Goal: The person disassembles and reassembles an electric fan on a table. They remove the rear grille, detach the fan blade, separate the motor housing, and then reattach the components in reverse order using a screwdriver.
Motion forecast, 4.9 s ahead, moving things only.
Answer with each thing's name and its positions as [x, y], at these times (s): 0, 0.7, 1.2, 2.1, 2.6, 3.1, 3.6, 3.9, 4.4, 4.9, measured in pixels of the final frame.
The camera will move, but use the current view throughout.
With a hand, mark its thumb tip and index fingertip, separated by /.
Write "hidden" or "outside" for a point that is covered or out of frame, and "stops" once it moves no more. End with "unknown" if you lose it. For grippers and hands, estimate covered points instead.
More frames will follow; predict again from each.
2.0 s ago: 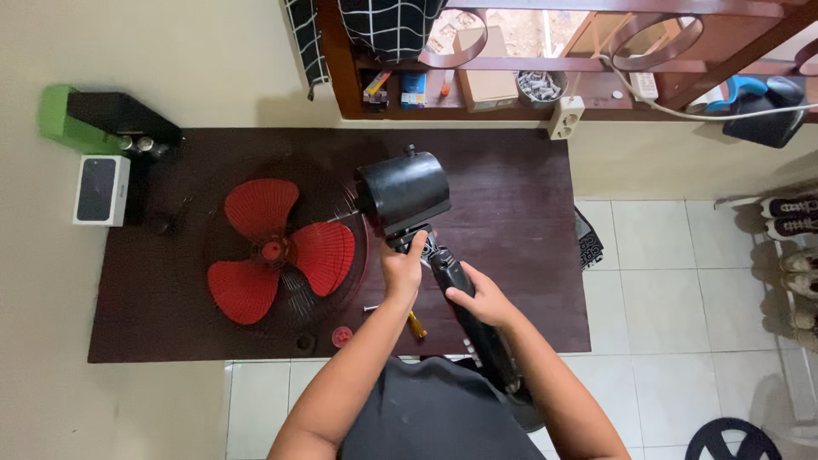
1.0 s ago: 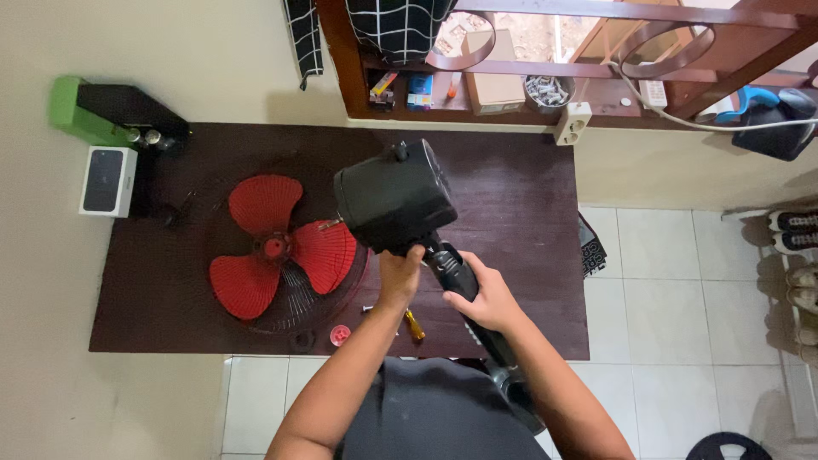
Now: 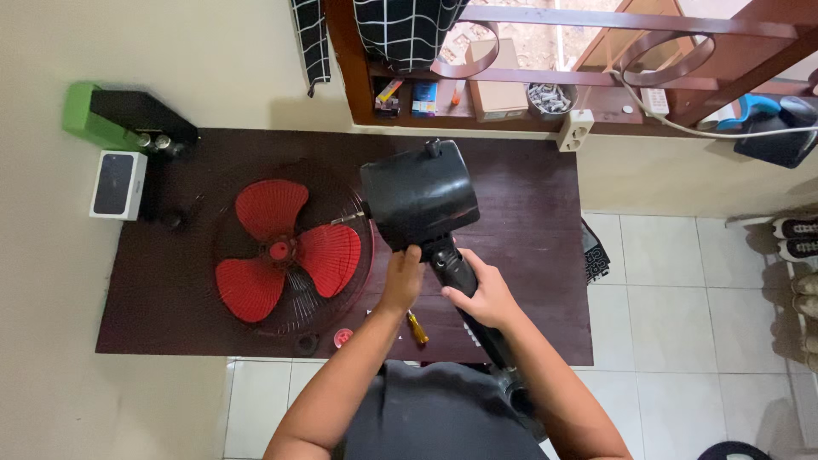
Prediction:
black fan motor housing with neck column: [438, 245] [437, 237] [410, 239] [389, 244] [353, 255] [275, 285] [234, 294] [244, 299] [243, 294] [250, 290]
yellow-handled screwdriver: [414, 323] [414, 323] [414, 323] [414, 323] [414, 323] [414, 323] [399, 289] [402, 286] [394, 278] [389, 277]
left hand: [421, 253]/[432, 242] [419, 232]/[416, 215] [384, 236]/[422, 233] [363, 234]/[397, 235] [328, 244]/[364, 243] [245, 277]/[282, 274] [203, 286]/[241, 283] [212, 288]/[252, 282] [216, 284]/[254, 271] [225, 278]/[259, 266]
right hand: [446, 293]/[448, 256] [441, 284]/[448, 258] [431, 286]/[446, 240] [412, 299]/[421, 250] [407, 317]/[401, 259] [387, 307]/[384, 289] [409, 307]/[409, 301] [411, 297]/[410, 292] [397, 299]/[396, 291] [396, 294]/[394, 290]

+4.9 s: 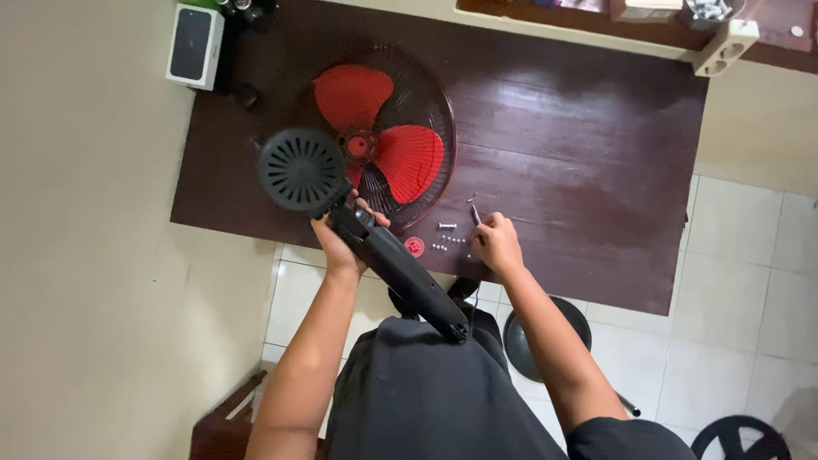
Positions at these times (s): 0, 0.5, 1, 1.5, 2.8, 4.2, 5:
black fan motor housing with neck column: [343, 217] [358, 217] [341, 226] [346, 226] [353, 230] [360, 215] [365, 210]
yellow-handled screwdriver: [479, 224] [437, 231] [437, 231] [437, 231] hidden [454, 241] [421, 258]
small silver screw: hidden [444, 221] [400, 239] [382, 242] [381, 239] hidden hidden
left hand: [320, 201]/[353, 193] [338, 205]/[371, 195] [312, 209]/[352, 202] [312, 209]/[361, 218] [325, 217]/[361, 212] [342, 205]/[368, 197] [326, 197]/[369, 190]
right hand: [475, 242]/[474, 237] [448, 222]/[457, 222] [406, 245]/[407, 239] [391, 248]/[390, 244] [383, 247]/[396, 237] [474, 247]/[482, 228] [437, 270]/[442, 253]

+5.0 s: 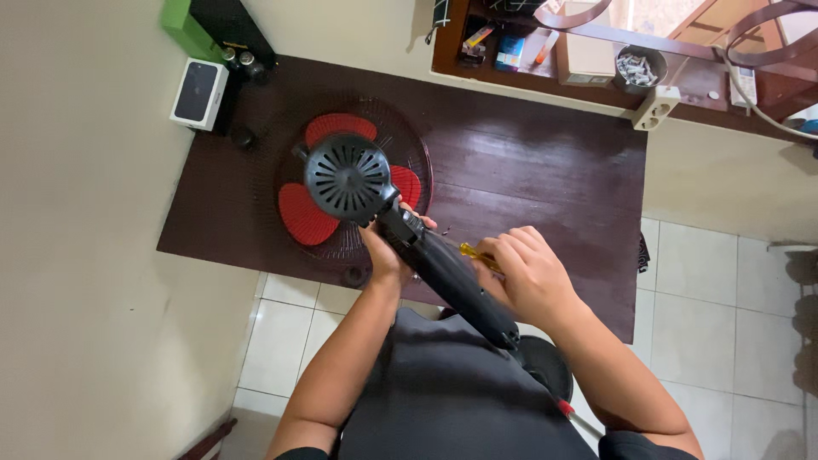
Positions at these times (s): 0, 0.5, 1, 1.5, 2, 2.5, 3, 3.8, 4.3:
yellow-handled screwdriver: [467, 249] [453, 249] [449, 246] [448, 245] [453, 241] [444, 241] [441, 242] [441, 241] [448, 250]
left hand: [359, 207]/[398, 203] [354, 209]/[397, 206] [350, 210]/[392, 204] [351, 207]/[391, 203] [350, 207]/[393, 204] [347, 201]/[388, 199] [346, 202]/[389, 200] [355, 199]/[394, 202] [379, 198]/[406, 195]
right hand: [474, 266]/[480, 250] [466, 273]/[467, 253] [455, 267]/[469, 247] [451, 268]/[473, 252] [456, 261]/[473, 236] [449, 263]/[470, 248] [441, 261]/[460, 249] [465, 268]/[454, 247] [476, 270]/[460, 240]

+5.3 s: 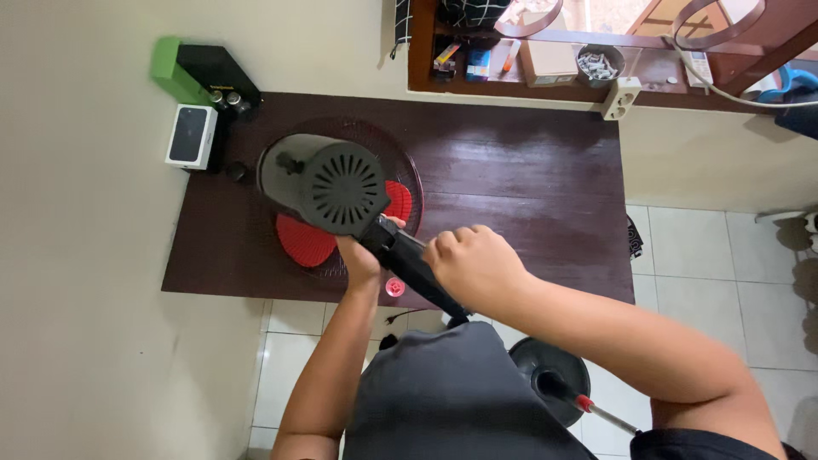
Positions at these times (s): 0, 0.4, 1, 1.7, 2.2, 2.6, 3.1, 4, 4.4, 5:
black fan motor housing with neck column: [374, 233] [370, 231] [377, 234] [377, 239] [378, 244] [352, 228] [334, 218] [346, 218] [348, 223] [287, 246]
yellow-handled screwdriver: [424, 247] [418, 238] [434, 238] [424, 238] [428, 240] [444, 231] hidden hidden hidden [449, 241]
left hand: [346, 216]/[379, 209] [334, 220]/[373, 210] [342, 220]/[361, 200] [348, 227]/[374, 212] [355, 235]/[373, 216] [321, 222]/[366, 218] [311, 215]/[344, 203] [316, 222]/[373, 209] [365, 230]/[376, 212] [299, 251]/[304, 231]
right hand: [431, 263]/[443, 253] [434, 257]/[436, 239] [435, 251]/[447, 239] [438, 256]/[435, 238] [426, 241]/[440, 259] [438, 249]/[455, 243] [430, 290]/[413, 271] [425, 292]/[404, 278] [426, 291]/[404, 274] [448, 245]/[453, 244]

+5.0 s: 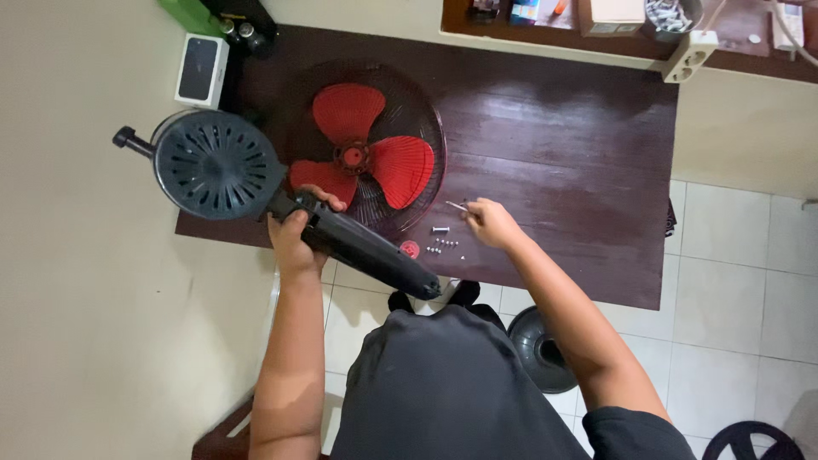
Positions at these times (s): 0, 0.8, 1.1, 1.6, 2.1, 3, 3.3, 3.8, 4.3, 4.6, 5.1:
black fan motor housing with neck column: [291, 207] [315, 217] [325, 223] [350, 222] [396, 212] [433, 205] [436, 203] [431, 203] [429, 194] stops
yellow-handled screwdriver: [468, 211] [464, 240] [483, 234] [475, 232] [489, 214] [446, 256] [447, 260] [473, 238] [434, 242] [432, 248] [477, 223]
small silver screw: hidden hidden [469, 236] [465, 237] [447, 227] hidden hidden hidden hidden hidden hidden
left hand: [303, 214]/[312, 191] [322, 224]/[333, 207] [332, 230]/[340, 211] [348, 227]/[364, 213] [384, 211]/[408, 208] [433, 206]/[432, 199] [435, 205]/[433, 195] [420, 198]/[447, 200] [428, 193]/[425, 182] [430, 193]/[433, 184] [423, 191]/[426, 182]
right hand: [467, 215]/[472, 215] [459, 243]/[467, 238] [474, 241]/[477, 231] [471, 238]/[475, 234] [454, 228]/[458, 227] [440, 248]/[443, 240] [439, 252]/[435, 242] [475, 250]/[476, 243] [436, 243]/[431, 230] [433, 245]/[434, 231] [489, 241]/[487, 216]

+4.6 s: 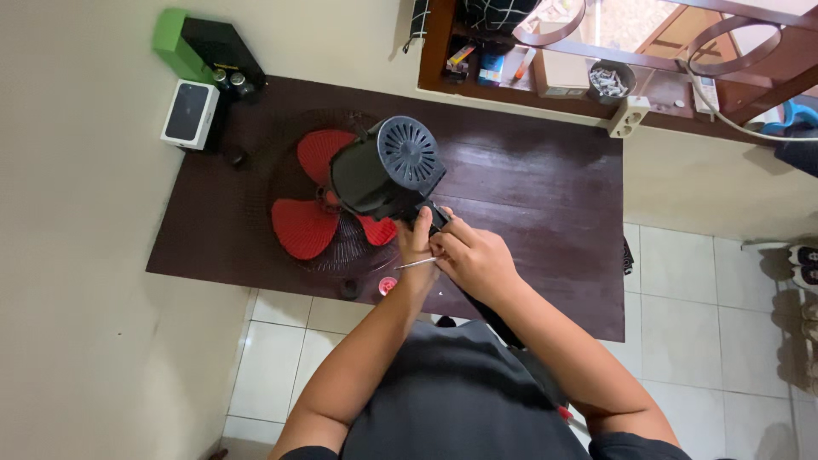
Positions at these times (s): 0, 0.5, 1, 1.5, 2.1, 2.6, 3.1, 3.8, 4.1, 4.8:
black fan motor housing with neck column: [427, 212] [422, 212] [421, 212] [421, 210] [412, 211] [408, 213] [402, 210] stops
yellow-handled screwdriver: [433, 259] [474, 233] [478, 243] [474, 240] [448, 233] [442, 238] [439, 232] stops
left hand: [426, 211]/[427, 204] [419, 210]/[420, 202] [418, 208]/[419, 199] [420, 207]/[419, 199] [410, 210]/[411, 200] [404, 210]/[405, 201] [401, 210]/[402, 202] stops
right hand: [434, 257]/[435, 243] [487, 248]/[483, 226] [488, 256]/[486, 243] [479, 254]/[478, 239] [470, 261]/[461, 240] [451, 258]/[454, 236] [451, 246]/[452, 226] [451, 250]/[452, 230] stops

